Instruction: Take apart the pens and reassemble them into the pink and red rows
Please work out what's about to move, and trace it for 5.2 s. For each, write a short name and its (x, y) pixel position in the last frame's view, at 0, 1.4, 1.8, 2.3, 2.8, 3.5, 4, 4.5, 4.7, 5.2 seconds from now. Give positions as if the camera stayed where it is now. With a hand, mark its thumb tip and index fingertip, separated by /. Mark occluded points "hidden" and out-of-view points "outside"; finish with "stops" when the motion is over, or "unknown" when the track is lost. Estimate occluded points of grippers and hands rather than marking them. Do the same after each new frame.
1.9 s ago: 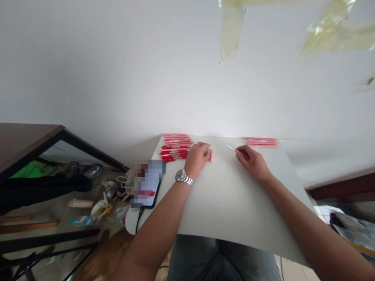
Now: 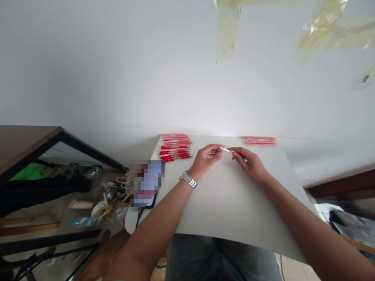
pink pen barrel: (238, 155) (238, 154) (239, 154) (239, 153) (239, 154) (239, 154) (230, 160) (225, 163) (223, 162) (230, 158)
white pen refill: (227, 151) (209, 144) (205, 147) (204, 149) (205, 147) (207, 150) (208, 158) stops
left hand: (224, 154)/(225, 148) (203, 139)/(204, 142) (204, 138)/(204, 140) (205, 143)/(206, 142) (205, 146)/(206, 142) (207, 149)/(208, 148) (209, 150)/(211, 148) (211, 150)/(212, 149) (211, 152)/(215, 151) (210, 149)/(214, 147)
right hand: (234, 155)/(229, 152) (236, 153)/(231, 150) (236, 153)/(231, 150) (236, 153)/(232, 150) (236, 153)/(232, 150) (236, 153)/(231, 151) (228, 161)/(223, 159) (225, 165)/(217, 162) (224, 165)/(217, 163) (230, 159)/(223, 156)

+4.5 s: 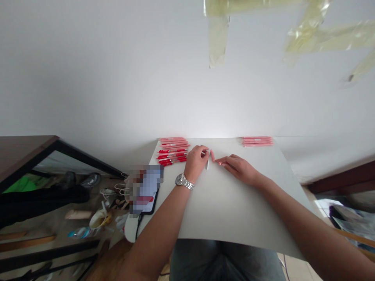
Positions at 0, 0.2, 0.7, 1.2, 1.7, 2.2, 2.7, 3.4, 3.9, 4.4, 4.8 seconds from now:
pink pen barrel: (223, 164) (222, 163) (229, 159) (227, 158) (226, 153) stops
left hand: (209, 152)/(210, 151) (209, 154)/(213, 152) (208, 151)/(212, 149) (224, 159)/(224, 156) (218, 155)/(220, 153) (216, 154)/(218, 153) (206, 150)/(208, 146) stops
right hand: (223, 166)/(216, 163) (223, 167)/(215, 164) (228, 160)/(222, 157) (227, 160)/(224, 157) (230, 157)/(228, 154) (232, 155)/(230, 154) (235, 154)/(232, 153) stops

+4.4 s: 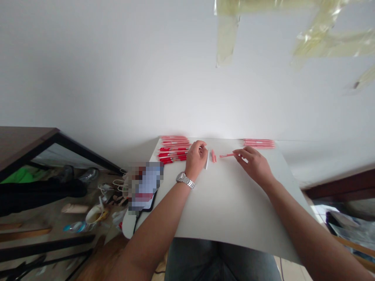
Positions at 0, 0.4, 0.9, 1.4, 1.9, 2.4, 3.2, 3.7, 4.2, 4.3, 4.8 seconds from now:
left hand: (204, 149)/(206, 146) (204, 149)/(207, 146) (204, 149)/(206, 146) (204, 149)/(206, 146) (206, 148)/(207, 148) (206, 148)/(207, 150) (205, 148)/(206, 150) (206, 148)/(207, 150) (206, 148)/(207, 150) (207, 148)/(208, 151) (211, 151)/(212, 152)
right hand: (236, 156)/(233, 153) (236, 155)/(234, 152) (237, 155)/(235, 151) (238, 154)/(235, 152) (233, 158)/(236, 160) (234, 155)/(238, 162) (234, 157)/(238, 163) (235, 154)/(240, 161) (234, 156)/(235, 157) (232, 157)/(233, 157) (229, 158)/(231, 158)

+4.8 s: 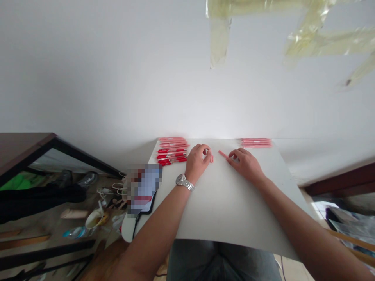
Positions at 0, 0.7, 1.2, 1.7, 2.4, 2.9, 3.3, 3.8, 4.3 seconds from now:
pink pen barrel: (225, 156) (227, 156) (228, 155) (227, 154) (225, 156) (225, 156) (228, 150) (234, 148) (232, 149)
small pink pen plunger: (213, 160) (214, 155) (215, 152) (212, 148) (217, 153) hidden hidden hidden hidden
left hand: (209, 151)/(210, 152) (215, 156)/(216, 156) (215, 154)/(216, 154) (211, 150)/(213, 149) (216, 153)/(218, 154) (216, 154)/(218, 152) (214, 153)/(216, 150) (215, 158)/(215, 156) (214, 159)/(213, 159)
right hand: (228, 158)/(230, 158) (231, 158)/(232, 158) (232, 157)/(233, 158) (232, 156)/(233, 156) (231, 158)/(230, 157) (230, 159)/(229, 158) (231, 155)/(232, 154) stops

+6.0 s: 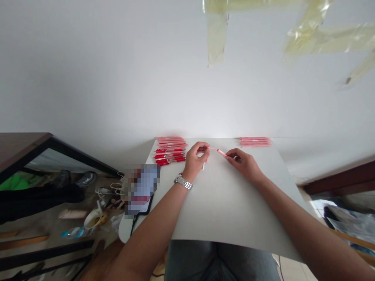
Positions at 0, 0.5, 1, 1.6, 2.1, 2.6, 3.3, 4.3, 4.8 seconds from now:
pink pen barrel: (224, 155) (223, 154) (224, 154) (222, 155) (222, 155) (228, 149) (234, 146) (236, 148) (232, 150)
left hand: (210, 149)/(208, 148) (213, 151)/(211, 151) (213, 150)/(212, 150) (215, 152)/(216, 151) (216, 153)/(218, 150) (213, 151)/(215, 149) (210, 147)/(210, 148) (207, 145)/(208, 147) (206, 145)/(207, 147)
right hand: (227, 158)/(227, 156) (227, 157)/(227, 156) (228, 157)/(227, 156) (227, 158)/(226, 157) (226, 159)/(226, 157) (229, 154)/(231, 153) (233, 152)/(236, 145) (234, 151)/(239, 143) (232, 153)/(235, 147)

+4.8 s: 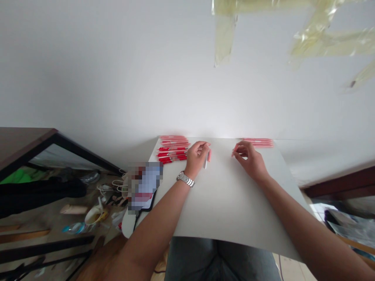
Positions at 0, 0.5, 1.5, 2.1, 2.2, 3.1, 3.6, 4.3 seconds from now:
white pen refill: (206, 162) (206, 162) (206, 162) (206, 162) (206, 162) (207, 163) (206, 162) (205, 153)
left hand: (210, 145)/(210, 147) (210, 144)/(210, 147) (208, 145)/(210, 147) (206, 149)/(207, 150) (206, 150)/(206, 151) (208, 152)/(205, 154) (207, 152)/(204, 154) (206, 152)/(203, 156)

